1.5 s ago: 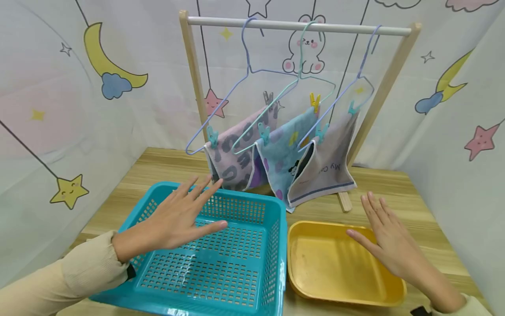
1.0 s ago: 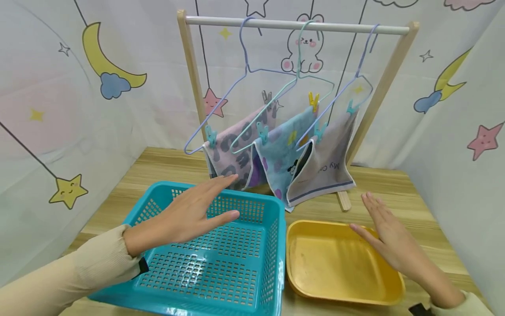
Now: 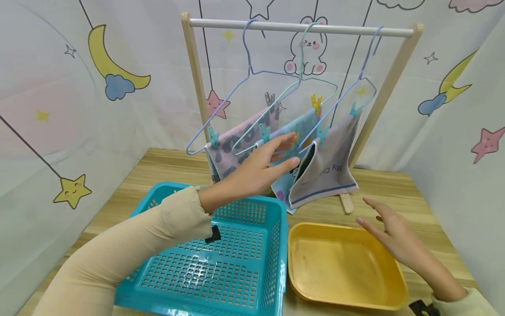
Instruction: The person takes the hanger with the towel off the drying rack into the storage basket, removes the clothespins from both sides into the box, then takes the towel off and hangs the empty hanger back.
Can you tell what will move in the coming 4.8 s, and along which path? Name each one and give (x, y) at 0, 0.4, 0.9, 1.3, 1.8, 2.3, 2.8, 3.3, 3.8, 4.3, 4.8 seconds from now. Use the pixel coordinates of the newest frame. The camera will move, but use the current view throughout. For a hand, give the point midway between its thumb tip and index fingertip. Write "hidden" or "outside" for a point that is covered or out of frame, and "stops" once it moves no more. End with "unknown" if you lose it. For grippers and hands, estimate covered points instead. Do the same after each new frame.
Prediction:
lavender wire hanger: (361, 79) (361, 79) (361, 79) (361, 79) (361, 79) (361, 79) (361, 78) (360, 66) (351, 60) (336, 49) (343, 50)
grey towel with lettering: (327, 168) (327, 168) (327, 168) (327, 168) (327, 168) (327, 168) (328, 166) (332, 160) (322, 156) (312, 150) (313, 150)
teal clothespin: (354, 111) (354, 111) (354, 111) (354, 111) (354, 111) (354, 111) (356, 110) (360, 104) (353, 100) (342, 91) (349, 95)
teal clothespin: (322, 135) (322, 135) (322, 135) (322, 135) (322, 135) (322, 135) (326, 134) (327, 126) (316, 120) (302, 114) (299, 119)
left hand: (292, 146) (307, 133) (314, 127) (314, 127) (317, 126) (320, 122) (322, 120) (321, 108) (309, 104) (293, 95) (289, 99)
right hand: (354, 206) (353, 207) (358, 200) (365, 178) (376, 134) (373, 108) (370, 105) stops

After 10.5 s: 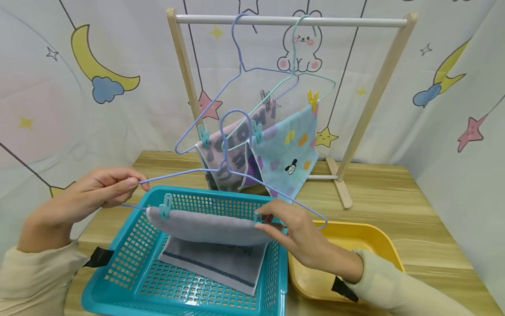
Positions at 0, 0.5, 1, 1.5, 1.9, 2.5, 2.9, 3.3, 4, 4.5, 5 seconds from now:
lavender wire hanger: (225, 168) (227, 167) (231, 166) (231, 162) (232, 162) (234, 160) (231, 157) (231, 157) (230, 156) stops
teal clothespin: (258, 218) (262, 224) (286, 230) (316, 244) (317, 276) stops
teal clothespin: (166, 206) (168, 206) (171, 205) (172, 203) (174, 202) (174, 201) (174, 200) (176, 199) (176, 199) (177, 201) (200, 211)
right hand: (251, 220) (260, 222) (284, 229) (309, 238) (310, 235) (250, 217) (213, 202) (188, 197) (172, 195) (177, 193) (196, 206)

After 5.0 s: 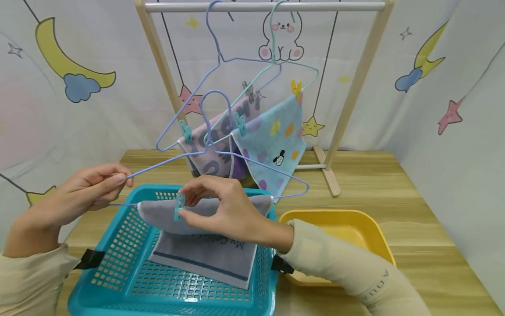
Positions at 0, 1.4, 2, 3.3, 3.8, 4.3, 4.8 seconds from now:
lavender wire hanger: (210, 148) (202, 150) (201, 150) (199, 150) (197, 146) (201, 148) (205, 151)
grey towel with lettering: (204, 240) (206, 234) (206, 233) (206, 234) (207, 232) (207, 226) (196, 214)
teal clothespin: (179, 208) (297, 225) (291, 243) stops
left hand: (125, 182) (117, 185) (115, 185) (113, 186) (113, 186) (118, 186) (122, 187)
right hand: (178, 203) (296, 224) (301, 221) (238, 200) (232, 194) (223, 182) (224, 167)

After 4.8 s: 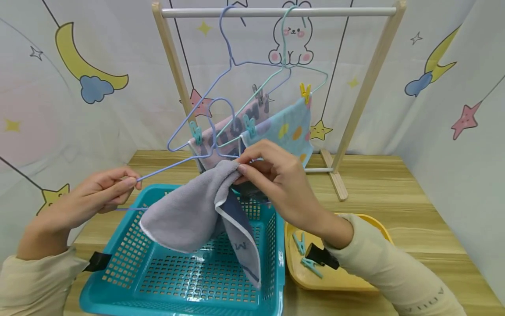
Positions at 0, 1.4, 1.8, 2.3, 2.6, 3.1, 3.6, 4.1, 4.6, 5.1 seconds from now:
lavender wire hanger: (215, 153) (219, 144) (223, 140) (226, 138) (232, 135) (240, 131) (245, 127) (255, 115) (277, 93) (293, 62)
grey towel with lettering: (207, 214) (198, 230) (217, 260) stops
left hand: (134, 186) (141, 184) (144, 181) (150, 179) (153, 177) (159, 172) (162, 171) (169, 163) (187, 141) (211, 111)
right hand: (236, 168) (232, 173) (228, 201) (251, 198) (277, 192) (315, 173) (349, 145) (359, 115) (354, 106) (351, 108)

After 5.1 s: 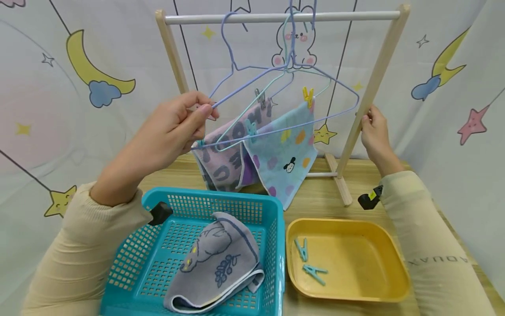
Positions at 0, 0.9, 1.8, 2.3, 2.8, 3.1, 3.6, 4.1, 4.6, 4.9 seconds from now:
lavender wire hanger: (290, 67) (322, 52) (340, 49) (343, 42) (344, 63) (345, 68) stops
left hand: (210, 115) (253, 97) (283, 97) (289, 92) (294, 105) (297, 111) (296, 112) (267, 92) (254, 103) (249, 113)

